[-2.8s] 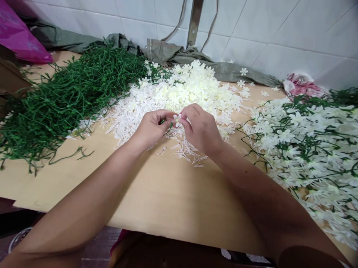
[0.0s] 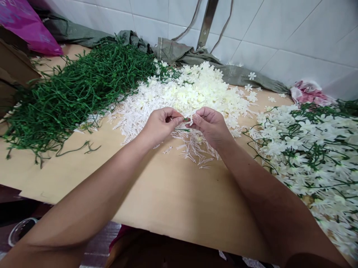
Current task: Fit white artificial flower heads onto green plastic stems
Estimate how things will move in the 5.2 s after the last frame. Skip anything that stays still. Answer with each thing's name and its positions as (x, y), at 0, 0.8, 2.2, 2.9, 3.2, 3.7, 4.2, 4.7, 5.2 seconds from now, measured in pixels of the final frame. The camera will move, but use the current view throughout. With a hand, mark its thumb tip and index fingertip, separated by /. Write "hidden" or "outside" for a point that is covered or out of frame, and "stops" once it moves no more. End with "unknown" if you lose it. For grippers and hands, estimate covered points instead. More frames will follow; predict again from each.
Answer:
green plastic stem: (180, 128) (181, 127) (179, 132) (183, 130) (185, 133) (187, 126) (186, 115) (187, 113) (154, 111)
white artificial flower head: (191, 119) (188, 123) (189, 121) (187, 120) (187, 121) (190, 118) (198, 113) (186, 116) (176, 118)
left hand: (183, 120)/(182, 122) (184, 119)/(181, 122) (182, 121)/(177, 127) (188, 117)/(177, 127) (185, 119)/(178, 130) (186, 115)/(183, 127) (190, 117)/(189, 115) (186, 107)/(180, 116) (148, 73)/(149, 99)
right hand: (192, 116)/(195, 118) (186, 121)/(194, 120) (177, 127)/(190, 126) (183, 122)/(189, 125) (184, 125)/(190, 127) (186, 118)/(193, 121) (188, 111)/(197, 117) (193, 107)/(197, 116) (190, 125)/(187, 126)

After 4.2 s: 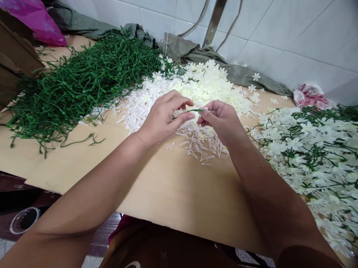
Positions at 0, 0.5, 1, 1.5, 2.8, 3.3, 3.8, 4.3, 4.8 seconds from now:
green plastic stem: (191, 111) (193, 109) (160, 106) (163, 112) (162, 102) (165, 114) (174, 125) (175, 128) (176, 130)
white artificial flower head: (204, 110) (191, 112) (181, 114) (171, 116) (171, 107) (177, 112) (187, 122) (190, 125) (189, 128)
white artificial flower head: hidden hidden hidden hidden (171, 96) (177, 102) (188, 111) (190, 114) (190, 116)
thin white plastic stamen: hidden hidden hidden hidden hidden (199, 118) (203, 106) (194, 112) (192, 116)
left hand: (196, 113)/(194, 111) (192, 103)/(185, 112) (157, 67)/(156, 93) (168, 115)/(176, 109) (172, 96)/(172, 93) (177, 103)/(172, 100) (187, 114)/(181, 111) (189, 116)/(183, 116) (192, 115)/(182, 117)
right hand: (194, 108)/(202, 114) (199, 104)/(202, 113) (193, 122)/(190, 123) (204, 115)/(205, 112) (195, 122)/(191, 117) (199, 119)/(199, 121) (198, 107)/(207, 105) (194, 113)/(197, 113) (192, 119)/(194, 120)

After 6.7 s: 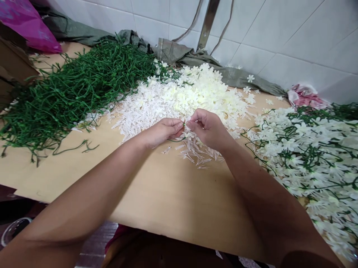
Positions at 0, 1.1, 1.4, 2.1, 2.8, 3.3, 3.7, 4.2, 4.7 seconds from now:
green plastic stem: (176, 140) (181, 139) (179, 137) (183, 139) (201, 114) hidden hidden hidden hidden
white artificial flower head: (188, 124) (189, 125) (189, 122) (189, 122) (228, 109) hidden hidden hidden hidden
white artificial flower head: hidden hidden hidden hidden hidden hidden hidden (156, 106) (170, 107)
left hand: (196, 124)/(174, 134) (192, 122)/(183, 135) (185, 119)/(184, 131) (194, 123)/(181, 135) (186, 112)/(188, 126) (181, 114)/(183, 125) (142, 93)/(149, 100) (154, 99)/(158, 104) (172, 106)/(169, 107)
right hand: (186, 124)/(192, 128) (185, 124)/(192, 126) (186, 122)/(190, 125) (186, 129)/(192, 129) (215, 110)/(226, 113) (219, 100)/(217, 102) (162, 106)/(161, 107) (170, 105)/(169, 106) (168, 108)/(177, 107)

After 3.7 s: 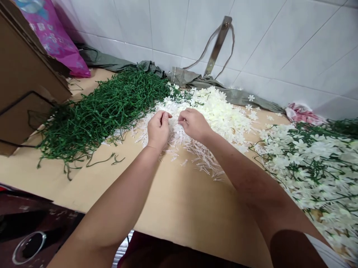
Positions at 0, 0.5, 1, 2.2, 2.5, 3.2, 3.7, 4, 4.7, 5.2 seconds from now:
white artificial flower head: hidden (176, 123) (190, 124) (182, 127) (185, 127) (188, 129) (189, 128) (190, 128) (190, 128) (193, 126)
thin white plastic stamen: hidden (188, 121) (192, 125) (191, 129) (191, 130) (190, 130) (191, 127) (191, 127) (190, 129) hidden
left hand: (166, 113)/(170, 118) (175, 117)/(178, 121) (192, 124)/(189, 124) (184, 128)/(184, 126) (186, 128)/(185, 127) (187, 131)/(190, 129) (184, 130)/(190, 125) (186, 129)/(188, 125) (187, 129)/(185, 126) (176, 124)/(178, 122)
right hand: (179, 122)/(178, 123) (188, 122)/(187, 123) (190, 126)/(195, 124) (194, 131)/(198, 130) (195, 133)/(192, 130) (195, 133)/(192, 132) (194, 132)/(193, 127) (193, 131)/(193, 126) (184, 134)/(187, 126) (192, 127)/(194, 128)

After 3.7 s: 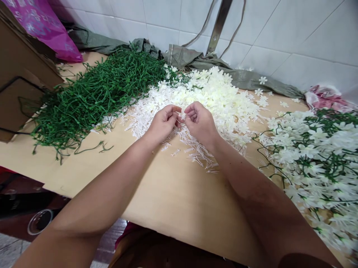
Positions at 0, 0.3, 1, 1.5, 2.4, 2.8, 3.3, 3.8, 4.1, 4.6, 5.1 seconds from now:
white artificial flower head: (181, 115) (182, 115) (182, 115) (184, 113) (188, 110) (190, 107) (187, 114) (185, 119) (191, 117) stops
green plastic stem: hidden hidden hidden hidden (111, 91) (176, 113) (185, 125) (178, 118) (177, 121) (186, 118) (186, 121)
left hand: (176, 118)/(182, 112) (179, 116)/(180, 112) (179, 117)/(177, 113) (167, 112)/(168, 109) (114, 78)/(106, 77) (177, 115)/(181, 112) (184, 118)/(181, 121) (181, 110)/(180, 112) (185, 112)/(183, 119) (189, 120)/(190, 127) (186, 121)/(186, 129)
right hand: (187, 120)/(186, 114) (186, 119)/(186, 113) (174, 122)/(179, 113) (184, 114)/(186, 115) (185, 111)/(189, 111) (190, 107)/(195, 107) (185, 117)/(190, 115) (181, 120)/(188, 118) (186, 113)/(193, 113) (188, 112)/(195, 112) (189, 115)/(197, 116)

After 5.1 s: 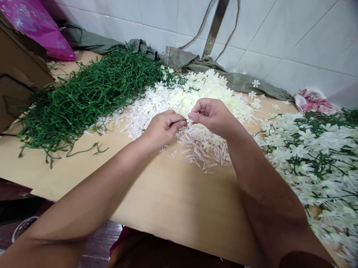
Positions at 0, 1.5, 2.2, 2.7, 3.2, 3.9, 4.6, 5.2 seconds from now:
white artificial flower head: (190, 117) (183, 120) (186, 124) (186, 128) (187, 121) (204, 108) (158, 138) hidden
green plastic stem: (183, 122) (178, 130) (180, 132) hidden hidden (179, 100) (152, 115) (170, 115)
left hand: (183, 123)/(183, 130) (181, 126)/(177, 134) (184, 127)/(179, 137) (182, 131)/(175, 138) (186, 125)/(179, 134) (156, 85)/(163, 89) (152, 88)/(160, 92) (181, 118)/(183, 115)
right hand: (186, 117)/(194, 117) (181, 123)/(187, 122) (185, 129)/(188, 127) (183, 134)/(187, 129) (182, 129)/(188, 124) (202, 104)/(210, 105) (182, 127)/(181, 127) (196, 115)/(195, 114)

